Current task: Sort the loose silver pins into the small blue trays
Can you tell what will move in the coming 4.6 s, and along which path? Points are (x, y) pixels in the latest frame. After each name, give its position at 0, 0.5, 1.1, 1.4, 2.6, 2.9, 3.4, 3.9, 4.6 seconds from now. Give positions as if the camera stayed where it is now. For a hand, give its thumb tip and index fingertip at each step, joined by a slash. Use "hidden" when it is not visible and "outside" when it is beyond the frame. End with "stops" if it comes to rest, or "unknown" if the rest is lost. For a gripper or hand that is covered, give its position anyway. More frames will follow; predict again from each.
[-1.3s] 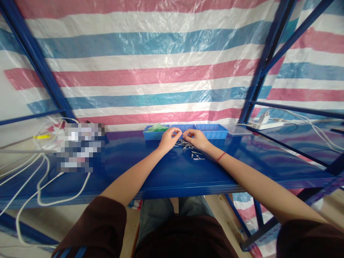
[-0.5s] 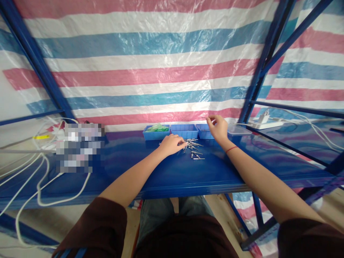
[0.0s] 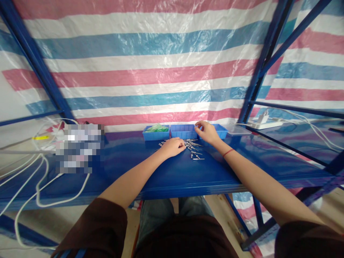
silver pin: hidden (184, 138) (182, 135) (181, 134) (205, 124) hidden hidden hidden hidden
left hand: (185, 147)/(184, 148) (183, 140)/(184, 142) (184, 137)/(182, 139) (183, 137)/(183, 138) (185, 144)/(186, 143) (185, 147)/(185, 147) (184, 142)/(184, 144) (180, 131)/(183, 136) (183, 133)/(182, 133)
right hand: (196, 128)/(195, 126) (187, 138)/(184, 138) (184, 134)/(183, 135) (182, 135)/(181, 135) (204, 122)/(203, 129) (198, 123)/(198, 131) (189, 134)/(187, 136) (184, 134)/(182, 133) (185, 133)/(182, 133)

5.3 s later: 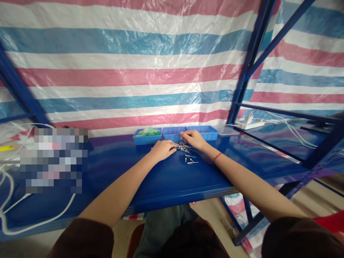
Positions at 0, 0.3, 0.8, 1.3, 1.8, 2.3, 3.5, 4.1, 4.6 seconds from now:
silver pin: hidden hidden (174, 144) (176, 136) (175, 135) (176, 134) hidden hidden hidden
left hand: (175, 149)/(177, 148) (174, 147)/(175, 149) (172, 143)/(173, 145) (175, 139)/(175, 135) (174, 137)/(174, 136) (174, 137)/(174, 136) (175, 147)/(175, 149) (175, 139)/(175, 138) (175, 139)/(175, 138)
right hand: (180, 132)/(182, 140) (178, 139)/(181, 146) (179, 146)/(176, 144) (178, 138)/(176, 140) (177, 138)/(174, 139) (178, 135)/(178, 135) (183, 138)/(180, 136) (177, 141)/(175, 142) (178, 141)/(177, 142)

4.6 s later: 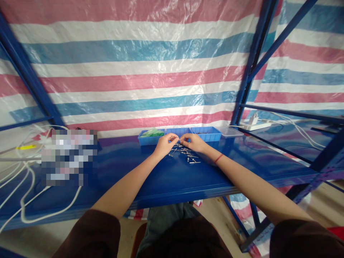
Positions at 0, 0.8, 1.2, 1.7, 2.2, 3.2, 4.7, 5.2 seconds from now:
silver pin: (180, 139) (193, 125) hidden hidden hidden hidden hidden hidden
left hand: (178, 139)/(178, 139) (175, 144)/(177, 142) (176, 149)/(175, 150) (177, 143)/(178, 143) (177, 138)/(177, 138) stops
right hand: (181, 142)/(180, 143) (193, 126)/(192, 128) (193, 130)/(193, 128) (179, 143)/(179, 145) (179, 141)/(179, 143) (182, 135)/(182, 137) (179, 142)/(178, 144) (179, 140)/(180, 141)

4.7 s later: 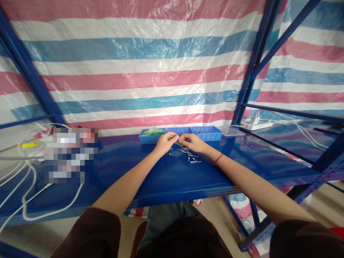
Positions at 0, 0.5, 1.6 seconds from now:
left hand: (179, 137)/(178, 137) (178, 137)/(179, 136) (175, 147)/(178, 148)

